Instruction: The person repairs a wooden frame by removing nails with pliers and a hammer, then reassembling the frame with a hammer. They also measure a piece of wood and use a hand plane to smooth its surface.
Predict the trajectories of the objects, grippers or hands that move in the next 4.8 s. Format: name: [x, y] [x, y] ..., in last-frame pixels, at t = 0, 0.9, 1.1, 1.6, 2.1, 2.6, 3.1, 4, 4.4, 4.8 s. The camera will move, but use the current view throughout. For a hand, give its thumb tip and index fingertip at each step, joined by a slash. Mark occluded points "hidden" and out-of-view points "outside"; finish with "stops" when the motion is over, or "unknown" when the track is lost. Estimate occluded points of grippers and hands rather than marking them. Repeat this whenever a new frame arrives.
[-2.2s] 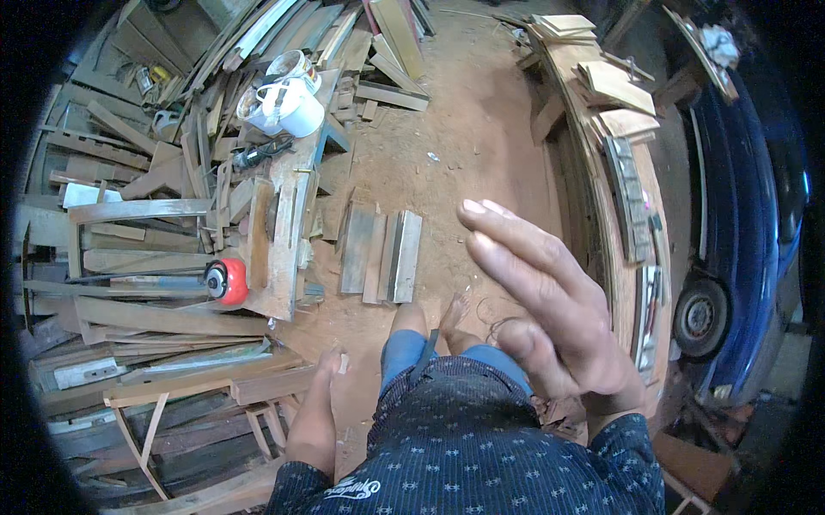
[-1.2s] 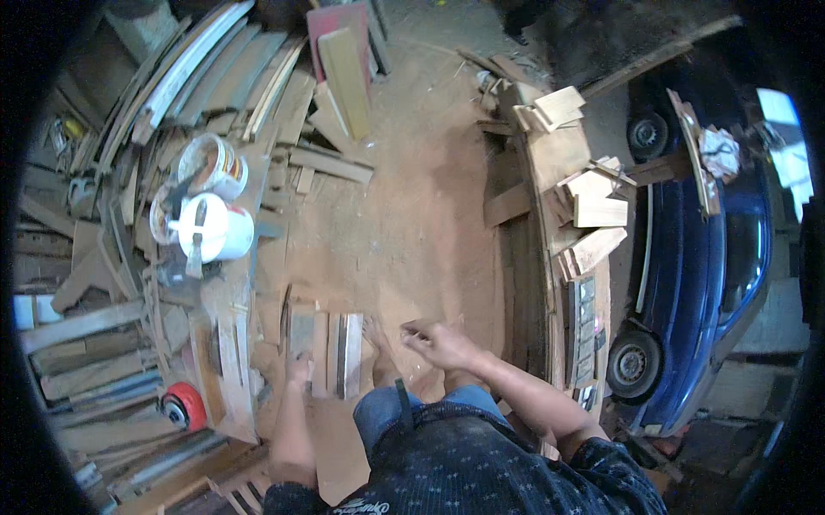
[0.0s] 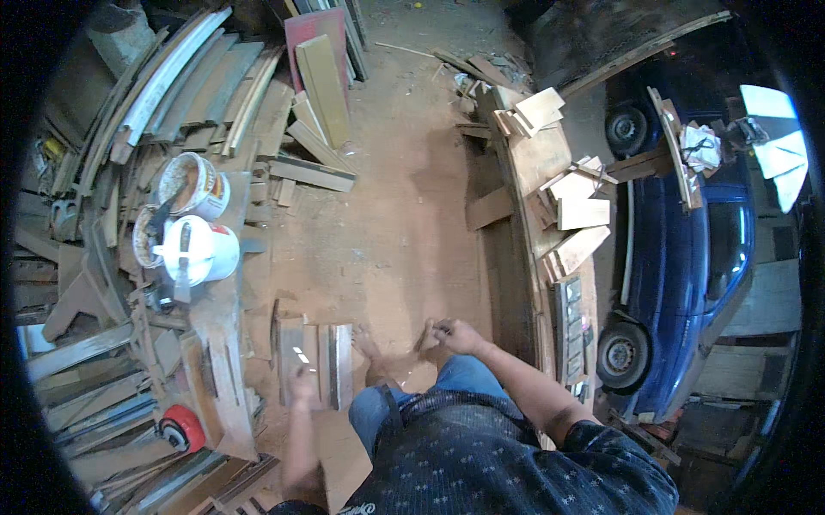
small pale box: [302, 359] hidden hidden hidden [283, 135] [264, 142] hidden hidden hidden hidden
white cigarette: hidden [385, 166] [392, 139] [342, 123] [296, 112] hidden hidden hidden hidden hidden
left hand: [306, 364]/[307, 363] [319, 234]/[320, 242] [296, 268]/[298, 277] [240, 193]/[246, 199] [269, 117]/[281, 126] [262, 130]/[267, 135] [166, 29]/[166, 26] unknown
right hand: [433, 332]/[435, 328] [383, 172]/[387, 181] [388, 145]/[393, 151] [520, 42]/[528, 43] [298, 102]/[300, 102] [262, 145]/[263, 153] [371, 151]/[366, 155] [445, 185]/[440, 194] [447, 177]/[440, 187] [434, 169]/[430, 179]

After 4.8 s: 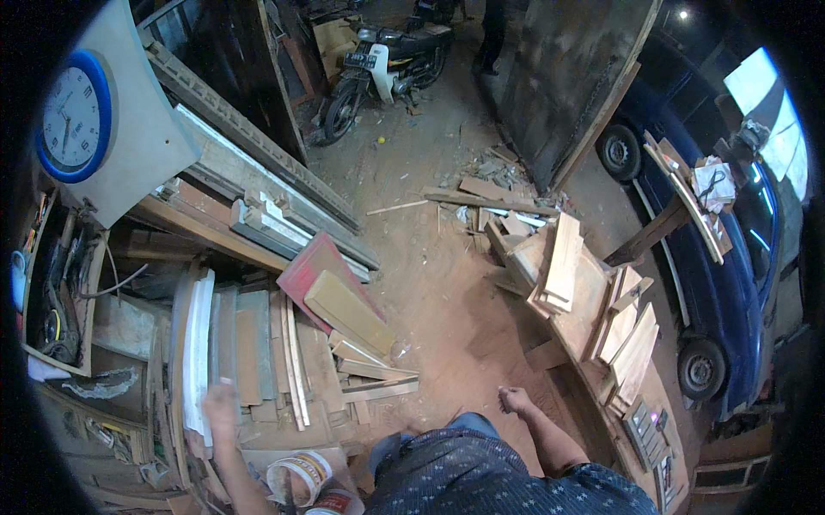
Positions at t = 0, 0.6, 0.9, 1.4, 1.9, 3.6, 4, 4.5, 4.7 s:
dark grey slatted wooden frame: [646, 433] [646, 433] [646, 433] [646, 433] [646, 433] [658, 442] [658, 446] [650, 445] [649, 446]
left hand: [229, 388]/[232, 392] [393, 417]/[397, 417] [404, 419]/[401, 421] [473, 357]/[471, 362] [454, 405]/[446, 408] [634, 415]/[631, 397] [630, 421]/[626, 403] [623, 422]/[608, 415] [620, 422]/[603, 416]
right hand: [502, 390]/[502, 400] [551, 403]/[549, 410] [554, 405]/[552, 413] [639, 269]/[644, 243] [761, 274]/[768, 256] outside outside outside/[646, 513] [643, 512]/[643, 510]

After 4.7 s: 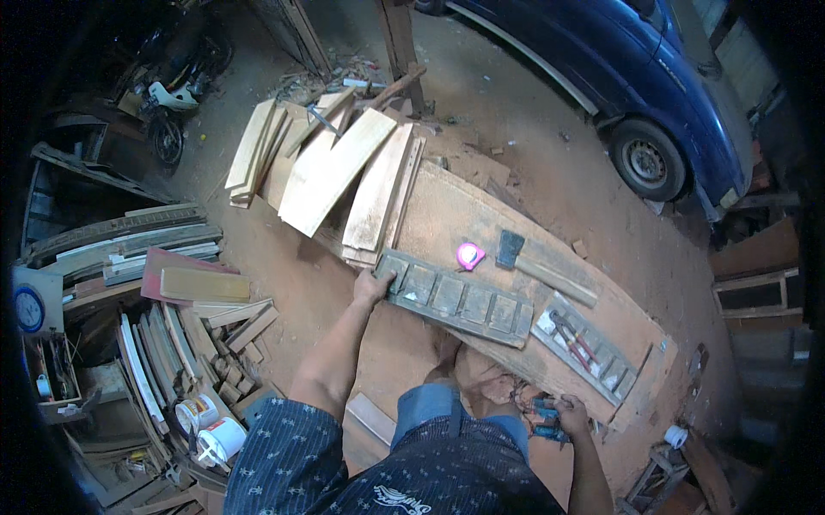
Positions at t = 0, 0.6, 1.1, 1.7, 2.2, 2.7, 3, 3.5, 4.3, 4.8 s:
dark grey slatted wooden frame: [455, 300] [455, 313] [480, 350] [507, 343] [505, 341] [487, 337] stops
red-handled pliers: [572, 341] [572, 341] [572, 341] [572, 341] [570, 334] [518, 334] [484, 321] [464, 306] [480, 310] [513, 343]
left hand: [393, 275]/[374, 273] [376, 300]/[365, 292] [366, 311]/[362, 293] [431, 299]/[429, 290] [438, 279]/[436, 284] [424, 308]/[421, 311] [456, 300]/[450, 305] [469, 299]/[449, 302] [462, 302]/[441, 306] [462, 309]/[437, 309]
right hand: [556, 402]/[562, 396] [515, 321]/[508, 329] [520, 361]/[520, 367] [543, 381]/[559, 378] [570, 359]/[583, 340] [537, 354]/[537, 341] [512, 324]/[516, 307] [488, 304]/[496, 287] [513, 301]/[521, 298] [536, 356]/[541, 351]

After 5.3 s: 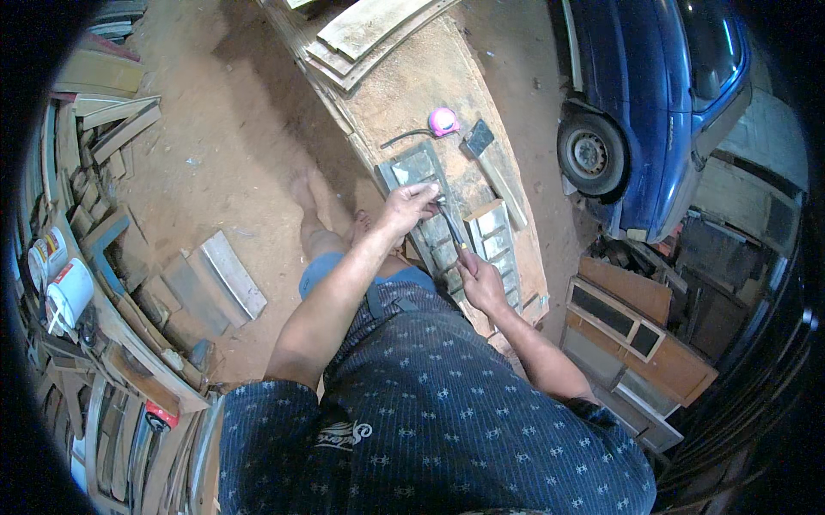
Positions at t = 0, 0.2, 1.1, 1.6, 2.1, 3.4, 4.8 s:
red-handled pliers: [456, 237] [452, 240] [451, 226] [455, 246] [454, 234] [476, 257] [470, 260]
left hand: [431, 184]/[437, 190] [417, 182]/[427, 186] [425, 192]/[397, 191] [422, 193]/[397, 197] [421, 190]/[389, 187] [428, 207]/[396, 212] [434, 211]/[404, 204]
right hand: [460, 265]/[463, 254] [469, 272]/[468, 256] [478, 243]/[487, 240] [465, 275]/[466, 261] [472, 266]/[477, 253] [497, 273]/[500, 249] [490, 280]/[493, 263]

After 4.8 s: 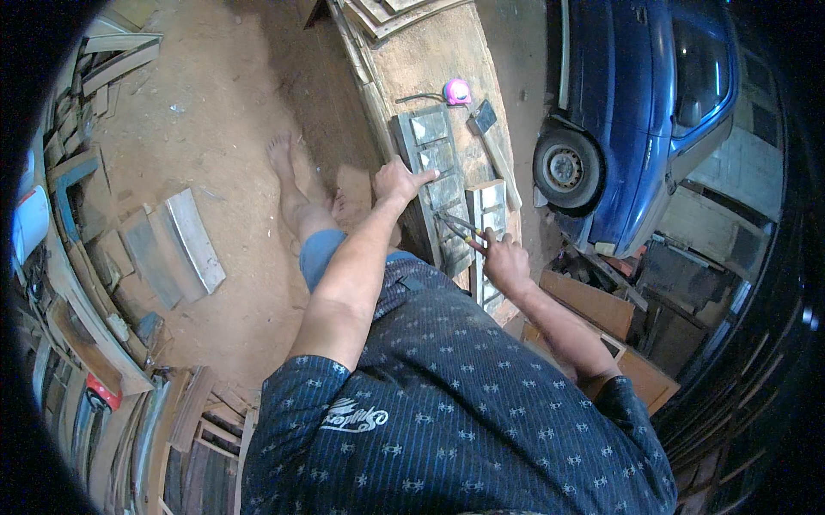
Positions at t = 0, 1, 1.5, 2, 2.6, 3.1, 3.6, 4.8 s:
red-handled pliers: [465, 233] [467, 253] [486, 263] [477, 278] [482, 261] [461, 295] [470, 275] [479, 191]
left hand: [436, 176]/[403, 169] [414, 165]/[405, 177] [437, 185]/[445, 204] [446, 201]/[412, 201] [455, 197]/[425, 201] [440, 195]/[407, 198] [438, 204]/[454, 219] [449, 159]/[418, 168]
right hand: [486, 255]/[491, 237] [465, 280]/[466, 270] [494, 293]/[504, 264] [491, 287]/[504, 268] [503, 262]/[507, 254] [470, 316]/[471, 311] [479, 297]/[493, 275] [509, 214]/[496, 191]

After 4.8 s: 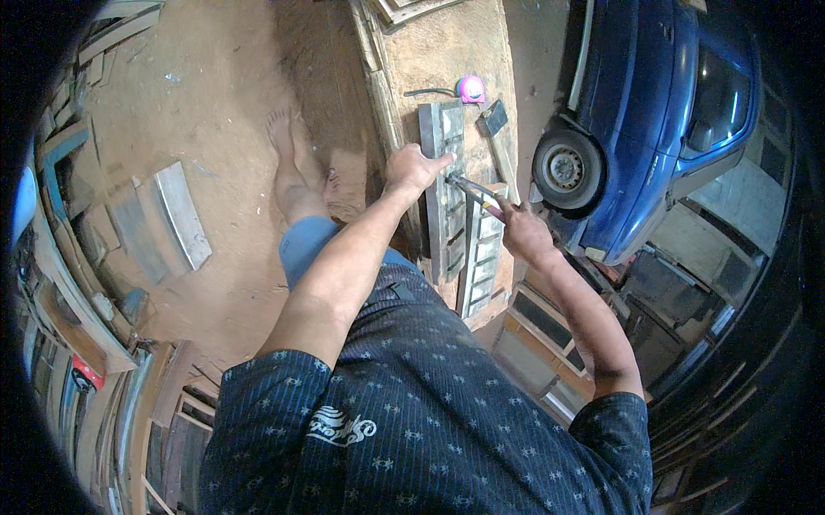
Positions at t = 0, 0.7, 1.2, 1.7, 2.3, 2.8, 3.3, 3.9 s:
red-handled pliers: [481, 196] [472, 191] [458, 217] [433, 189] [356, 144] [336, 155] [352, 157] [427, 235]
bunch of rusty nails: hidden hidden [376, 164] [168, 167] hidden hidden hidden hidden
left hand: [454, 159]/[420, 164] [446, 159]/[413, 165] [366, 142]/[391, 140] [151, 159]/[160, 154] unknown
right hand: [510, 224]/[499, 197] [493, 218]/[485, 192] [455, 244]/[463, 219] [425, 218]/[436, 192] [349, 185]/[357, 148] [337, 198]/[339, 162] [332, 193]/[354, 166] [423, 240]/[418, 233]

